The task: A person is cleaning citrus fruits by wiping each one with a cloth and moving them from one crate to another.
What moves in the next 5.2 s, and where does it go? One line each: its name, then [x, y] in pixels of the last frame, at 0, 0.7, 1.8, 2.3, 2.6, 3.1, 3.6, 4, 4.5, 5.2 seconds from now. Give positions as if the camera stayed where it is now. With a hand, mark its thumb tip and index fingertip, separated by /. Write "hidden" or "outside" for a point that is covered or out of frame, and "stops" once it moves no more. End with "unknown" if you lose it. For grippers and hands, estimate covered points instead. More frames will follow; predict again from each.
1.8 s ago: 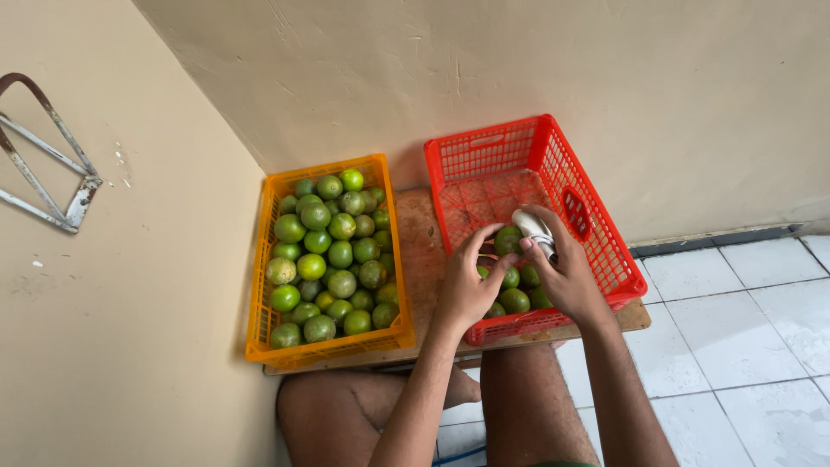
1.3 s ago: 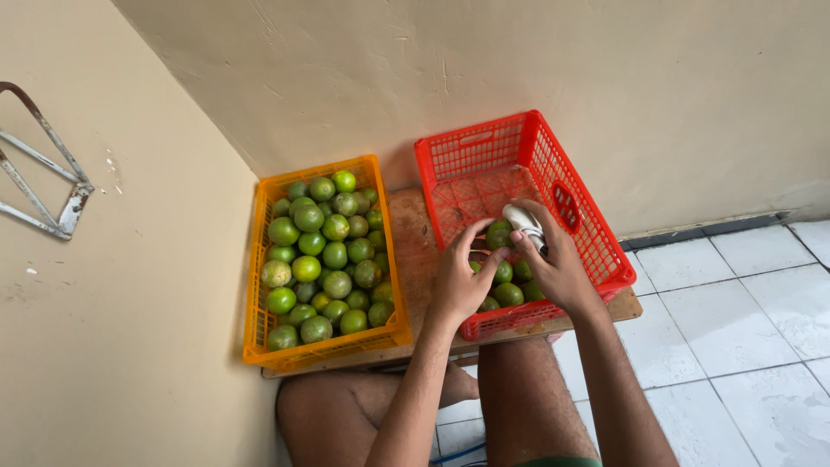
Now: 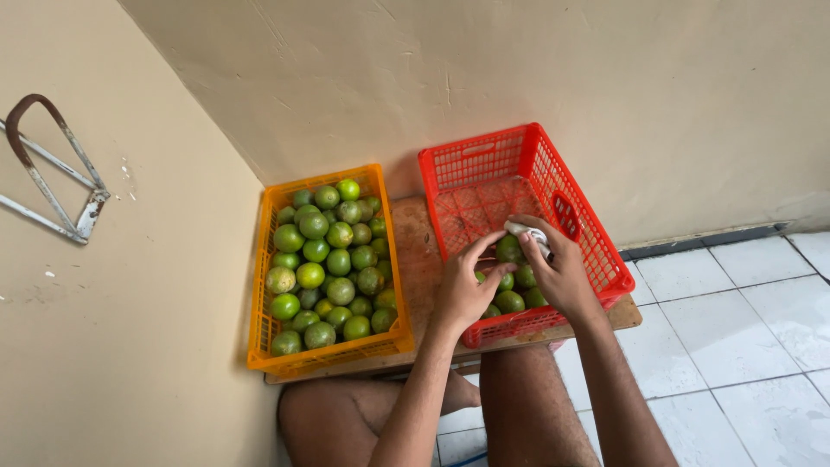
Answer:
green citrus fruit: [510, 249] [504, 246] [495, 246] [498, 236] [500, 236] [502, 235] [503, 236] [503, 237] [507, 240] [534, 255]
white cloth: [529, 236] [522, 232] [512, 234] [516, 223] [519, 222] [522, 222] [523, 223] [523, 223] [528, 231] [556, 233]
left hand: [515, 265]/[507, 231] [506, 263]/[501, 229] [497, 257]/[494, 231] [503, 253]/[491, 224] [505, 253]/[492, 224] [505, 253]/[494, 223] [504, 252]/[495, 223] [506, 253]/[497, 222] [503, 263]/[501, 224] [540, 274]/[522, 240]
right hand: [519, 234]/[507, 216] [508, 242]/[501, 216] [494, 256]/[485, 241] [503, 238]/[493, 217] [505, 237]/[494, 217] [507, 237]/[497, 217] [508, 235]/[499, 215] [509, 235]/[499, 217] [509, 248]/[505, 214] [570, 253]/[538, 225]

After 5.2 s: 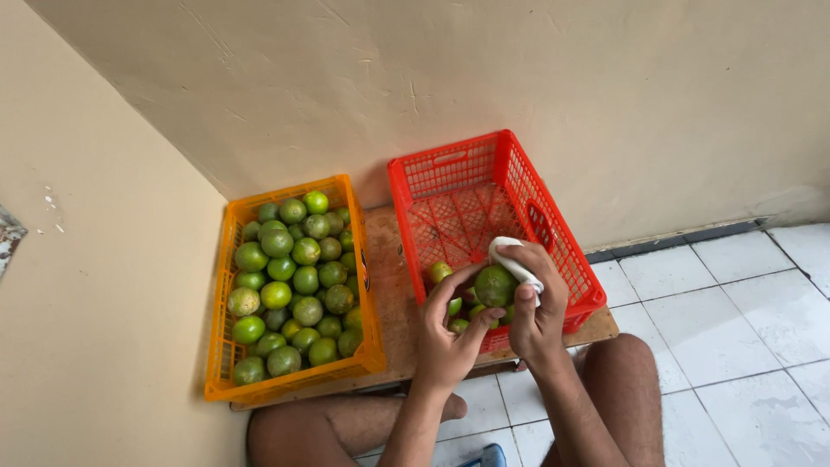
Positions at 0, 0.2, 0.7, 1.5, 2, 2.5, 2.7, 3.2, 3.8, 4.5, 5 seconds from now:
left hand: [501, 306]/[484, 267] [496, 299]/[479, 256] [499, 304]/[480, 267] [493, 292]/[477, 244] [501, 293]/[471, 246] [498, 302]/[486, 262] [491, 297]/[472, 259] [500, 307]/[486, 263] [504, 305]/[490, 259] [481, 298]/[464, 263] [498, 315]/[485, 276]
right hand: [528, 288]/[499, 252] [512, 269]/[488, 244] [510, 269]/[490, 239] [533, 266]/[507, 233] [528, 255]/[501, 227] [529, 262]/[493, 244] [522, 280]/[492, 247] [510, 272]/[486, 255] [531, 283]/[506, 254] [502, 283]/[485, 254] [517, 292]/[485, 266]

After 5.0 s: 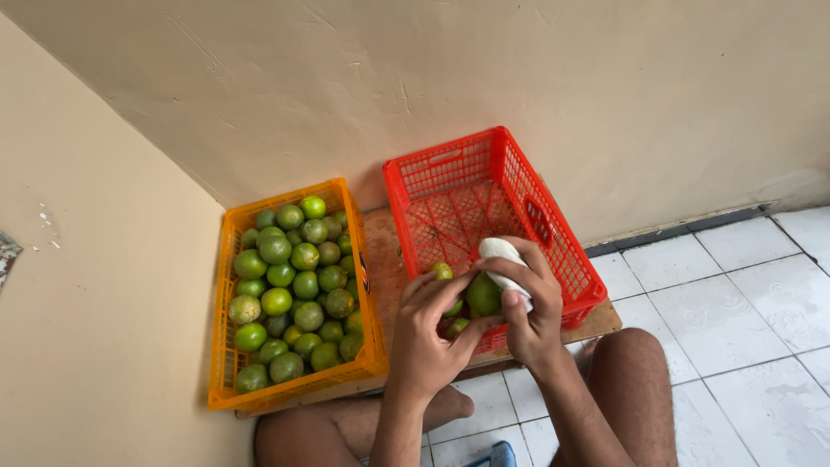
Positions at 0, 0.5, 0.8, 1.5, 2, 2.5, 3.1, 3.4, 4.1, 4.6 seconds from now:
white cloth: [506, 267] [510, 276] [513, 284] [521, 268] [500, 272] [503, 267] [507, 287] [518, 287] [508, 291] [512, 285]
right hand: [511, 291]/[479, 265] [511, 288]/[495, 249] [520, 304]/[501, 261] [542, 264]/[509, 238] [493, 296]/[481, 258] [510, 296]/[485, 260] [492, 316]/[480, 281] [502, 316]/[495, 284] [509, 312]/[490, 261] [507, 303]/[501, 258]

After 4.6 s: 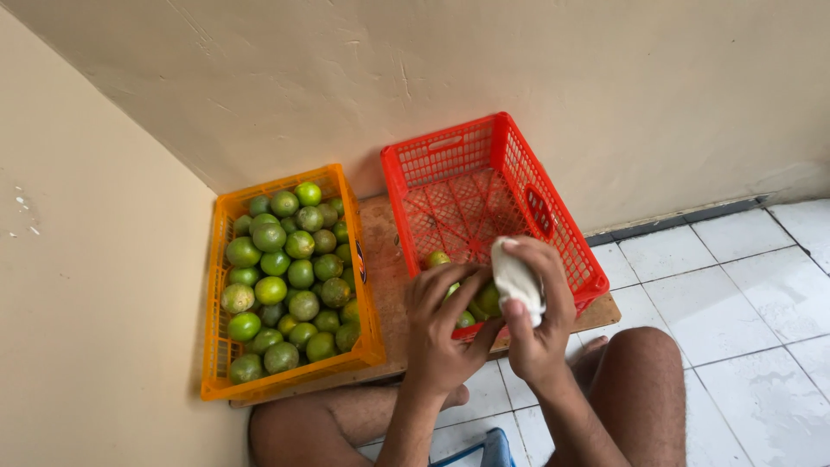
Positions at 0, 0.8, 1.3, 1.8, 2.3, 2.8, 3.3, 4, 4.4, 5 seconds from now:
green citrus fruit: [493, 297] [489, 285] [490, 283] [491, 284] [482, 284] [508, 312] [506, 294] [488, 274] [493, 261] [511, 262]
white cloth: [517, 279] [509, 258] [514, 266] [522, 271] [513, 268] [517, 266] [532, 270] [514, 260] [530, 252] [538, 253]
left hand: [502, 308]/[489, 272] [504, 303]/[483, 262] [502, 302]/[476, 262] [511, 304]/[481, 257] [502, 306]/[480, 261] [523, 342]/[473, 245] [514, 310]/[513, 269] [499, 292]/[481, 259] [503, 283]/[487, 246] [515, 282]/[502, 244]
right hand: [513, 298]/[506, 251] [512, 264]/[488, 241] [514, 278]/[498, 241] [521, 299]/[502, 254] [512, 288]/[489, 253] [538, 281]/[497, 254] [539, 303]/[518, 251] [525, 266]/[503, 238] [530, 261]/[521, 230] [544, 251]/[522, 229]

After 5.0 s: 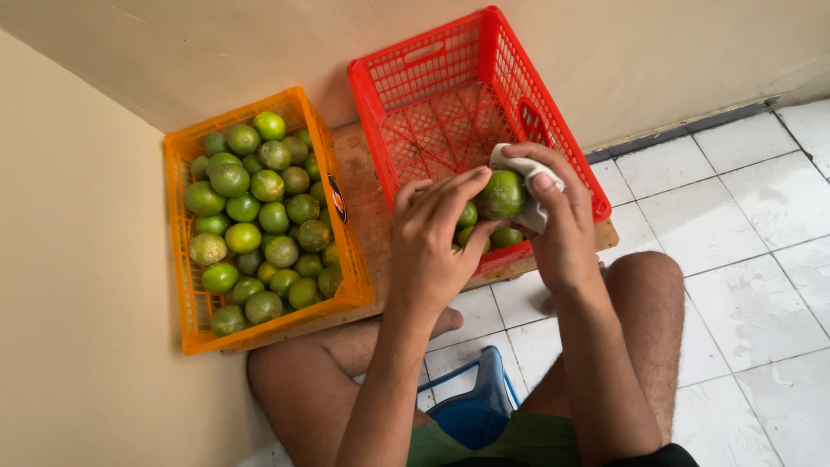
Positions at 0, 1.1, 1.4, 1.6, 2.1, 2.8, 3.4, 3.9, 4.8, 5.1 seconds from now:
green citrus fruit: [501, 195] [477, 204] [463, 236] [459, 259] [450, 283] [458, 314] [446, 295] [427, 267] [461, 254] [458, 257]
white cloth: [532, 182] [516, 197] [495, 228] [491, 238] [481, 287] [499, 328] [484, 290] [470, 273] [493, 236] [491, 236]
left hand: [505, 217]/[489, 174] [490, 229]/[460, 177] [477, 254]/[455, 202] [478, 274]/[450, 223] [472, 295]/[451, 242] [471, 332]/[451, 282] [467, 316]/[431, 255] [446, 289]/[415, 241] [473, 281]/[445, 234] [466, 282]/[450, 230]
right hand: [539, 180]/[513, 153] [507, 215]/[528, 152] [471, 255]/[474, 189] [480, 259]/[455, 214] [449, 313]/[455, 263] [484, 360]/[468, 317] [480, 314]/[464, 259] [465, 295]/[460, 241] [498, 245]/[476, 206] [495, 242]/[473, 206]

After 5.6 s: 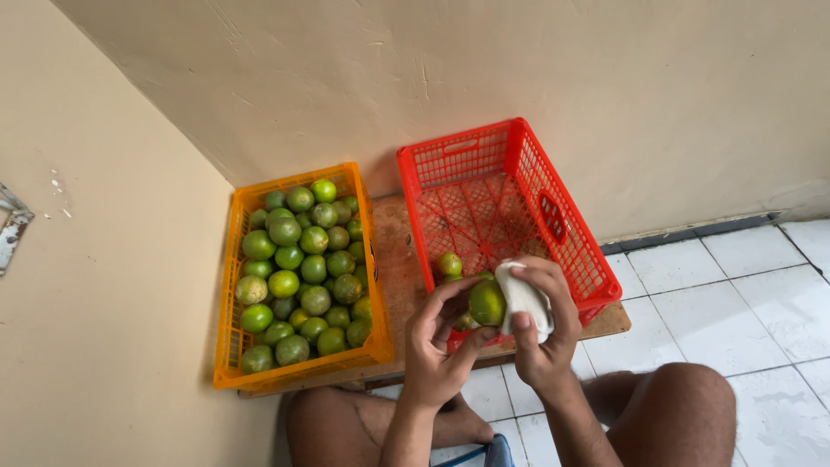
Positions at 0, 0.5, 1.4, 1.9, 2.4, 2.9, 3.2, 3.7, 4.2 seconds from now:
green citrus fruit: [489, 302] [491, 313] [517, 318] [513, 315] [509, 316] [519, 323] [527, 313] [519, 314] [504, 306]
white cloth: [524, 300] [523, 316] [549, 314] [547, 311] [543, 328] [537, 295] [555, 304] [538, 288] [531, 291]
left hand: [495, 326]/[479, 281] [504, 334]/[487, 292] [518, 341]/[511, 297] [507, 337]/[498, 294] [516, 347]/[493, 296] [523, 345]/[511, 307] [533, 337]/[511, 311] [520, 331]/[507, 319] [515, 328]/[486, 307]
right hand: [522, 312]/[512, 275] [510, 330]/[508, 293] [545, 345]/[542, 287] [544, 339]/[533, 283] [519, 367]/[528, 303] [569, 289]/[521, 268] [557, 326]/[550, 272] [550, 297]/[522, 258] [547, 288]/[512, 257]

